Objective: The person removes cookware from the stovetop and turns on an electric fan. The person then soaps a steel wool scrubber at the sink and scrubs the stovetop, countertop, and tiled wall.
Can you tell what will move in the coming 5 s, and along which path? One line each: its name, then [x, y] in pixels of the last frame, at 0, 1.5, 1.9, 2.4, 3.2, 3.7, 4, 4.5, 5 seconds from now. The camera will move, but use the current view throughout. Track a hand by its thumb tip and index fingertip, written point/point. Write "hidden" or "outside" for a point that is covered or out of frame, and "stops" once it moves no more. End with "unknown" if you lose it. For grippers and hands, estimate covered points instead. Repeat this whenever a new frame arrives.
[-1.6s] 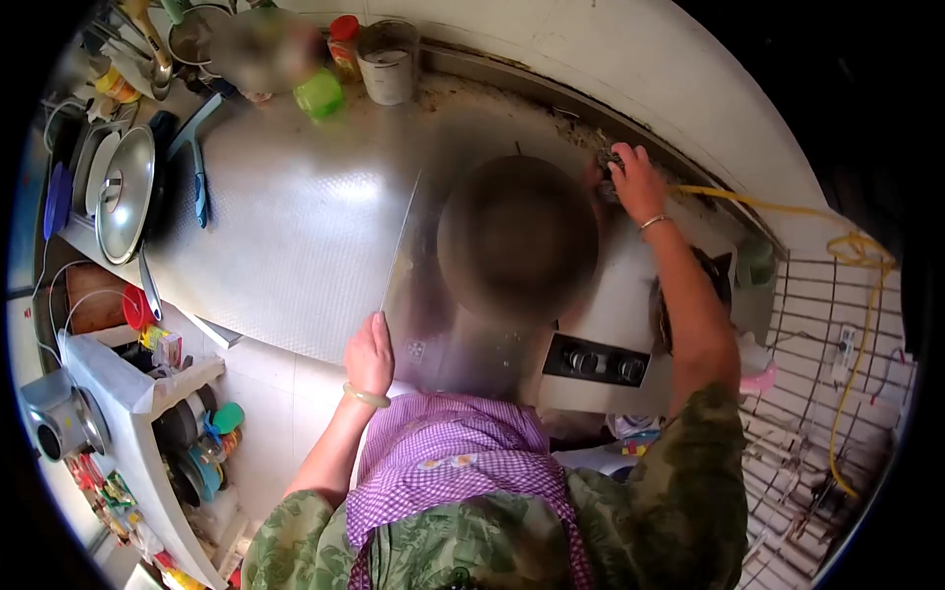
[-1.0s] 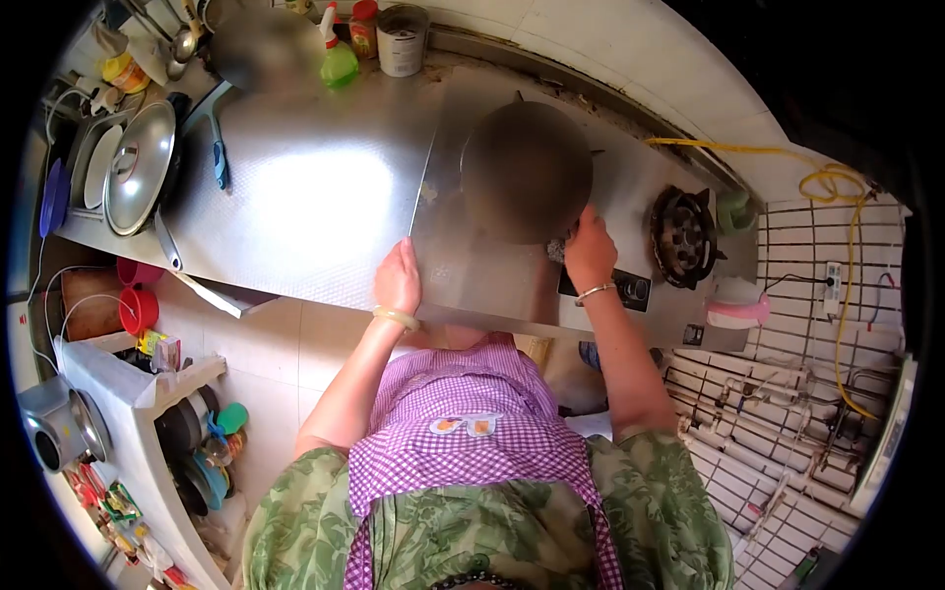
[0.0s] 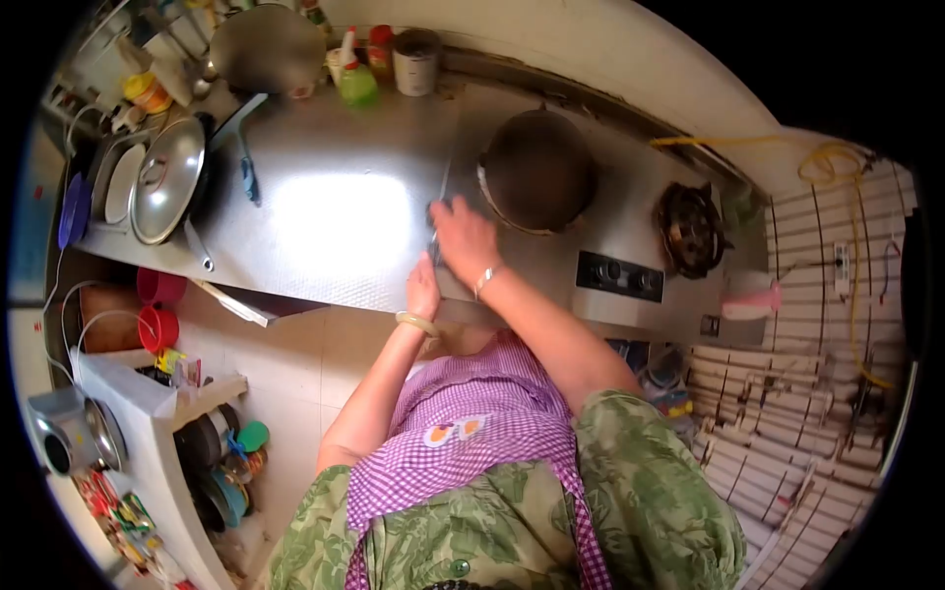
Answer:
steel wool scrubber: [437, 218] [703, 301] [729, 277] [717, 220] [716, 194] [707, 186] [680, 172] [669, 172] [563, 112]
left hand: [423, 252]/[430, 258] [421, 251]/[415, 251] [450, 265]/[451, 270] [447, 272]/[440, 280] [439, 280]/[429, 287] [443, 281]/[437, 288] stops
right hand: [446, 222]/[445, 218] [709, 297]/[715, 294] [733, 271]/[736, 266] [719, 216]/[719, 210] [719, 191]/[719, 181] [706, 184]/[702, 173] [683, 176]/[678, 169] [672, 178]/[667, 170] [566, 114]/[564, 104]

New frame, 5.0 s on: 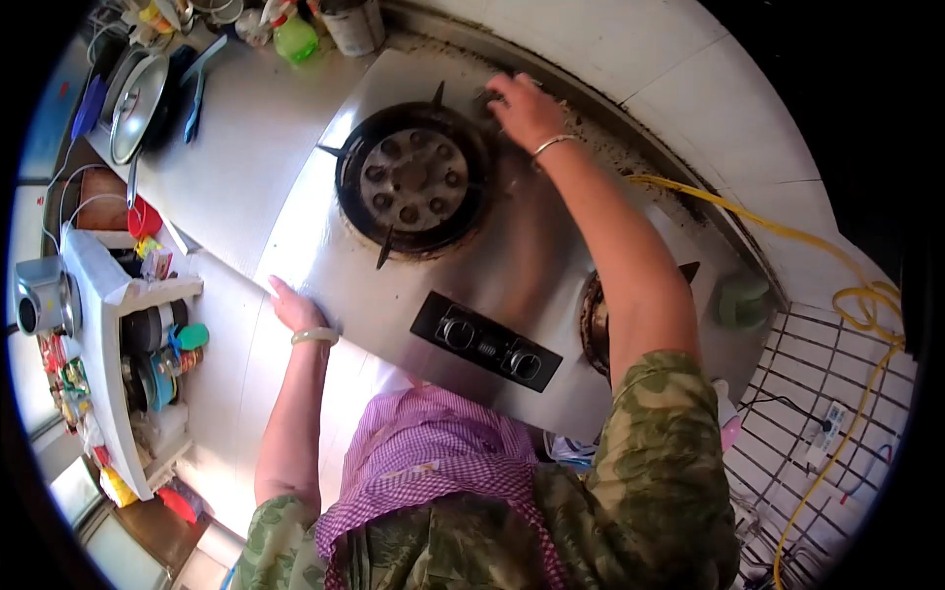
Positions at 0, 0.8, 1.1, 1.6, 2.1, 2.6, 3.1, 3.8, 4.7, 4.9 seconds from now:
steel wool scrubber: [492, 100] [495, 308] [559, 356] [539, 408] [540, 426] [638, 408] [632, 405] [612, 446] [210, 197] [208, 208]
left hand: [269, 277]/[286, 278] [274, 273]/[298, 273] [272, 268]/[308, 274] [275, 269]/[313, 272] [282, 263]/[290, 267] [274, 243]/[274, 248] [267, 237]/[274, 239] [247, 243]/[247, 237] [217, 214]/[199, 206] [220, 246]/[216, 240]
right hand: [494, 104]/[497, 90] [507, 304]/[508, 289] [569, 351]/[573, 336] [552, 401]/[562, 388] [545, 426]/[568, 421] [664, 401]/[665, 401] [651, 398]/[650, 400] [643, 435]/[644, 421] [502, 459]/[502, 442] [625, 485]/[625, 472]

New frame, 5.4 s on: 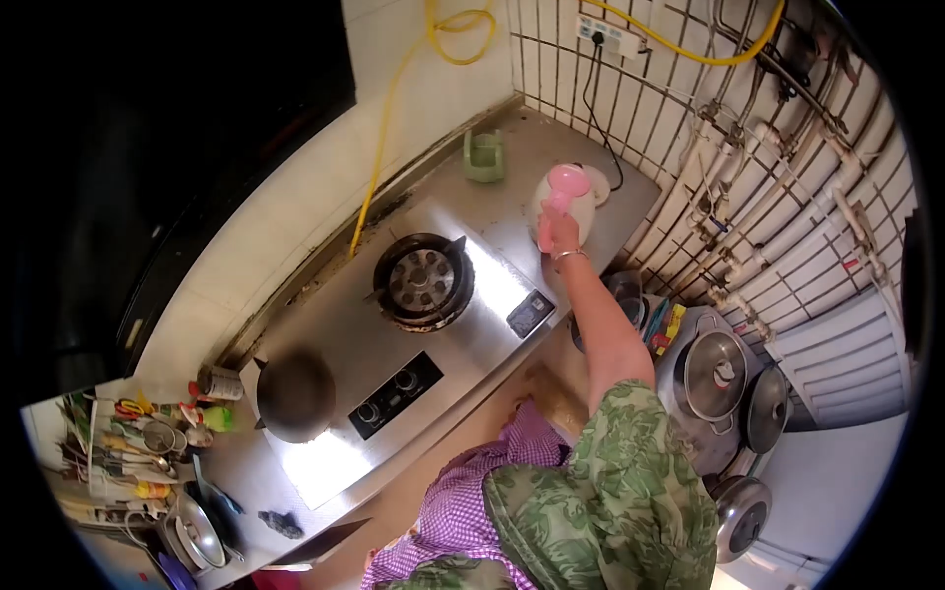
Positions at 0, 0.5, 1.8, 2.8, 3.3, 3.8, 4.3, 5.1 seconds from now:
steel wool scrubber: [281, 524] [281, 524] [281, 524] [281, 524] [281, 524] [281, 524] [304, 555] outside
white and pink electric kettle: [564, 204] [607, 253] [629, 449] [257, 529] [248, 471] stops
left hand: [367, 538]/[370, 544] [359, 475]/[363, 482] [399, 518]/[405, 524] outside outside outside outside outside
right hand: [545, 201]/[544, 209] [623, 268]/[629, 269] [641, 473]/[647, 468] [253, 534]/[257, 532] [234, 481]/[242, 477] [248, 515]/[237, 498] [296, 562]/[291, 554] outside

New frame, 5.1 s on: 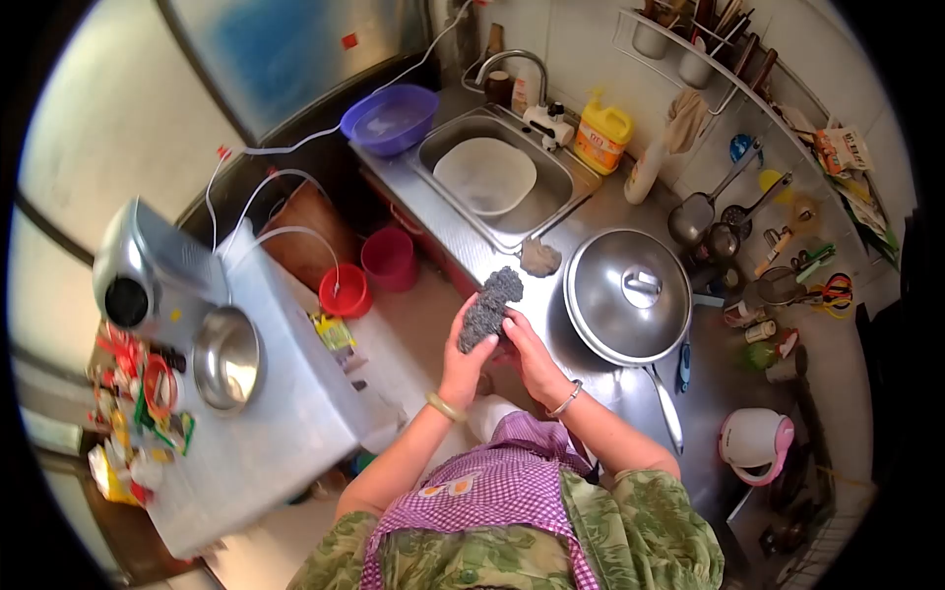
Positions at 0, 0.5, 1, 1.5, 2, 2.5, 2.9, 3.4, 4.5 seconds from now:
steel wool scrubber: [490, 307] [491, 172] [543, 128] [544, 154] [571, 156] [593, 174] [581, 159] [590, 171] [558, 157]
yellow dish soap bottle: [602, 136] [602, 136] [599, 133] [607, 156] [618, 167] [625, 174] [619, 174] [624, 185] [621, 177]
left hand: [498, 336]/[477, 296] [491, 171]/[486, 161] [535, 121]/[536, 114] [537, 141]/[542, 140] [566, 136]/[576, 143] [593, 154]/[598, 169] [575, 138]/[583, 151] [587, 153]/[595, 164] [548, 134]/[563, 142]
right hand: [510, 322]/[497, 311] [572, 167]/[567, 170] [621, 127]/[623, 116] [642, 155]/[639, 144] [645, 165]/[646, 154] [614, 152]/[616, 158] [611, 140]/[610, 153] [609, 147]/[611, 158] [617, 133]/[614, 139]

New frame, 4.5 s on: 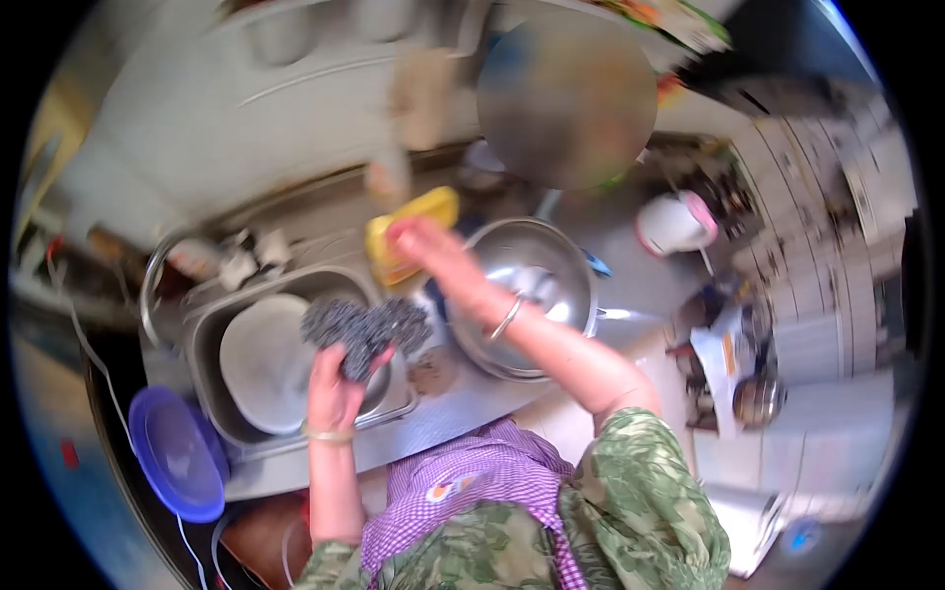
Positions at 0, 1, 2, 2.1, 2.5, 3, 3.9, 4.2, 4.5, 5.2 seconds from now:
steel wool scrubber: [365, 330] [749, 383] [766, 305] [767, 297] [755, 281] [736, 277] [737, 274] [738, 265] [735, 265] [727, 270]
long clear plastic container: hidden [716, 267] [716, 267] [716, 267] [716, 267] [713, 275] [736, 261] [734, 261] [725, 263] [724, 261]
left hand: [341, 345]/[351, 317] [690, 372]/[683, 380] [777, 297]/[767, 302] [773, 293]/[768, 297] [757, 281]/[754, 282] [739, 278]/[734, 277] [740, 274]/[733, 273] [739, 266]/[736, 263] [737, 266]/[733, 265] [729, 270]/[725, 269]
right hand: [404, 239]/[391, 237] [759, 387]/[747, 368] [771, 308]/[764, 299] [769, 300]/[763, 294] [765, 284]/[758, 284] [716, 292]/[712, 296] [752, 263]/[753, 254] stops

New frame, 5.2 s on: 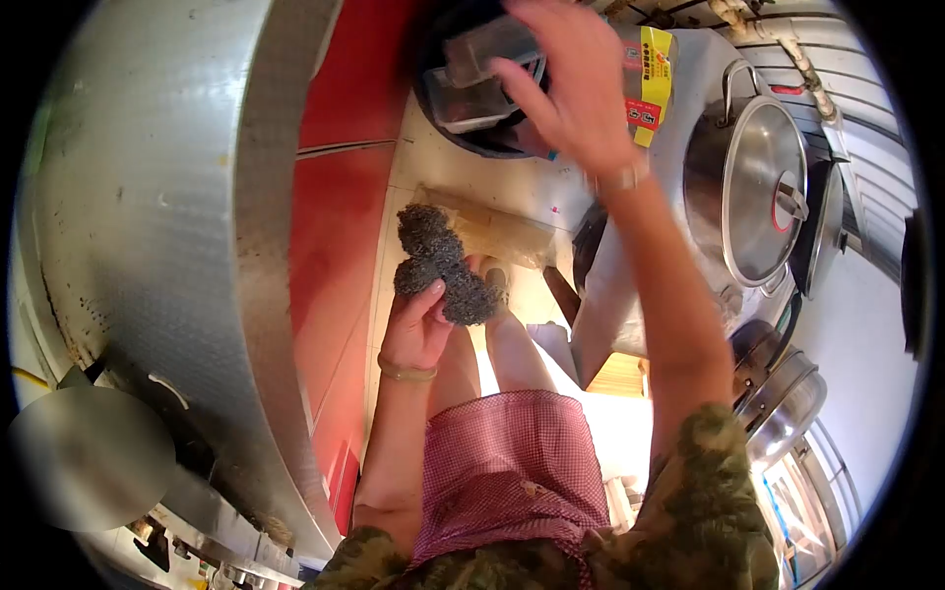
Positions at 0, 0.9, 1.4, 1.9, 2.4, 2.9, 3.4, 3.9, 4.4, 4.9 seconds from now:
steel wool scrubber: [442, 265] [448, 299] [429, 315] [434, 313] [438, 296] [469, 275] [170, 259] [69, 243] [55, 147] [58, 129]
long clear plastic container: [490, 47] [466, 43] [456, 42] [456, 42] [456, 42] [456, 42] hidden hidden hidden hidden
empty yellowish plastic bottle: [492, 230] [478, 231] [600, 245] [467, 77] [483, 16] outside outside outside hidden hidden
left hand: [439, 286]/[439, 249] [452, 316]/[451, 287] [431, 338]/[434, 297] [434, 336]/[437, 293] [440, 318]/[439, 280] [477, 309]/[471, 263] unknown
right hand: [515, 64]/[524, 20] [521, 247]/[530, 245] [654, 292]/[673, 281] [507, 118]/[493, 100] [498, 50]/[494, 35] [576, 150]/[534, 134] [97, 294]/[199, 22] [94, 267]/[71, 243] [62, 146]/[61, 137] [67, 122]/[60, 112]

